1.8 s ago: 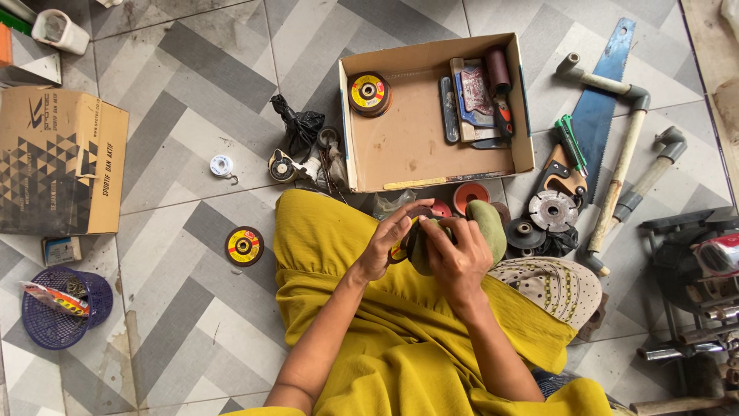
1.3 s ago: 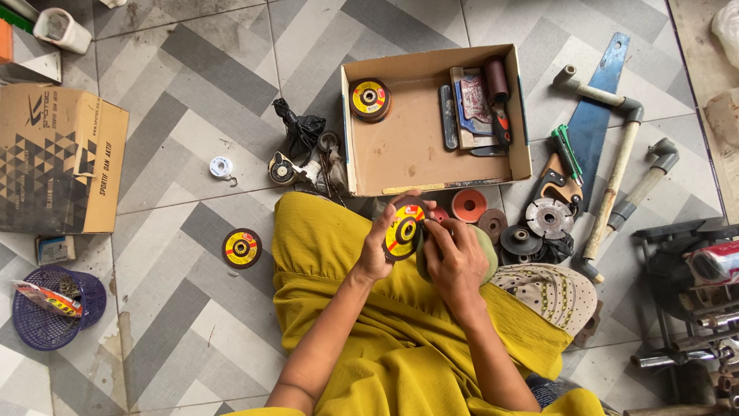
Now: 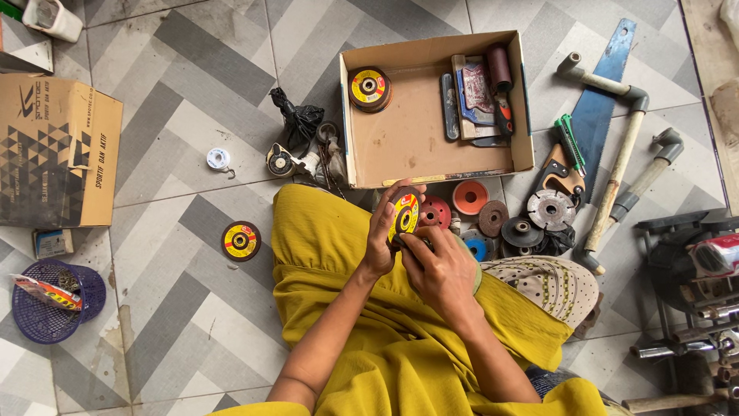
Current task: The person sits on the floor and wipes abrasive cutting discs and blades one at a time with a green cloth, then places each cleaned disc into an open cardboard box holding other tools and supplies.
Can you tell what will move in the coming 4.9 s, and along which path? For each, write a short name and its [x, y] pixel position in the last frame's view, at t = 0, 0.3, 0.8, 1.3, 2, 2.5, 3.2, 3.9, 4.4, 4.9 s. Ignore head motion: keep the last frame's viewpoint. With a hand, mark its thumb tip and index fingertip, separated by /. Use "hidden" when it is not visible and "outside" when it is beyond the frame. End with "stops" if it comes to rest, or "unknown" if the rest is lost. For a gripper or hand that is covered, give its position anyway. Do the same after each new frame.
grinding disc with yellow label: [404, 218] [401, 220] [410, 229] [409, 230] [409, 228] [399, 221] [401, 220] [426, 200] [427, 196] [393, 128]
green cloth: [466, 268] [486, 268] [491, 249] [489, 252] [486, 246] [488, 267] [495, 266] [448, 273] [454, 266] [453, 239]
left hand: [387, 204]/[407, 181] [381, 202]/[407, 181] [397, 212]/[425, 193] [391, 209]/[424, 193] [384, 207]/[419, 193] [368, 195]/[409, 184] [368, 192]/[406, 184] [407, 209]/[401, 190] [409, 209]/[407, 197] [410, 155]/[398, 140]
right hand: [404, 252]/[404, 236] [417, 245]/[417, 232] [423, 227]/[426, 212] [423, 223]/[427, 208] [414, 236]/[411, 216] [418, 250]/[417, 233] [424, 245]/[424, 232] [447, 227]/[450, 223] [447, 223]/[443, 225] [451, 197]/[448, 199]

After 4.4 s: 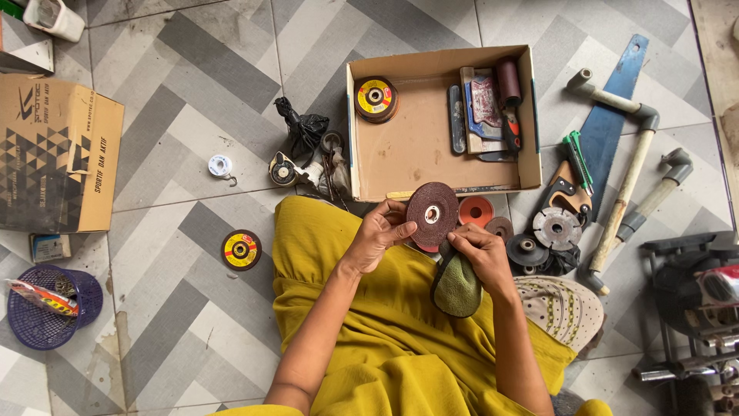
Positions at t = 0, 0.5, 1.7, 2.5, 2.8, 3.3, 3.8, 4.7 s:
grinding disc with yellow label: [432, 214] [397, 132] [382, 98] [381, 102] [372, 100] stops
green cloth: [456, 282] [456, 253] [452, 245] [448, 244] [444, 238] [411, 241] [347, 237] [391, 253]
left hand: [413, 226]/[411, 212] [414, 164]/[402, 148] [393, 128]/[391, 103] [388, 127]/[388, 104] [393, 135]/[391, 111] [338, 187]/[338, 179] [252, 238]/[239, 230] [257, 243]/[211, 240]
right hand: [451, 238]/[447, 240] [455, 209]/[452, 210] [435, 208]/[439, 208] [432, 207]/[436, 209] [426, 212]/[444, 196] [399, 213]/[400, 200] [309, 222]/[303, 209] [366, 241]/[348, 215]

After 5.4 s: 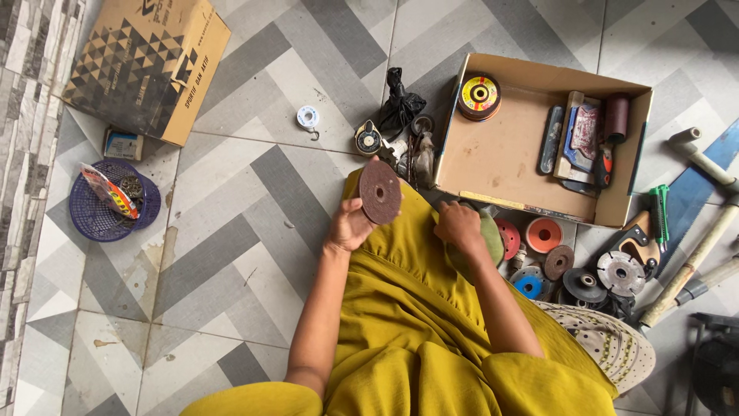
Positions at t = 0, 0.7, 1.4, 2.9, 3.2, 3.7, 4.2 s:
grinding disc with yellow label: [380, 192] [462, 238] [516, 252] [541, 262] [540, 263] [537, 261] [538, 238]
green cloth: [483, 240] [480, 272] [551, 296] [577, 299] [605, 303] [595, 313] [547, 309]
left hand: [358, 202]/[373, 157] [444, 234]/[471, 215] [494, 242]/[520, 229] [521, 252]/[546, 232] [524, 256]/[547, 234] [524, 255]/[544, 225] [525, 239]/[516, 207]
right hand: [443, 224]/[437, 208] [479, 248]/[491, 231] [543, 271]/[550, 256] [565, 273]/[575, 263] [551, 270]/[562, 262] [612, 263]/[618, 265] [554, 274]/[563, 263]

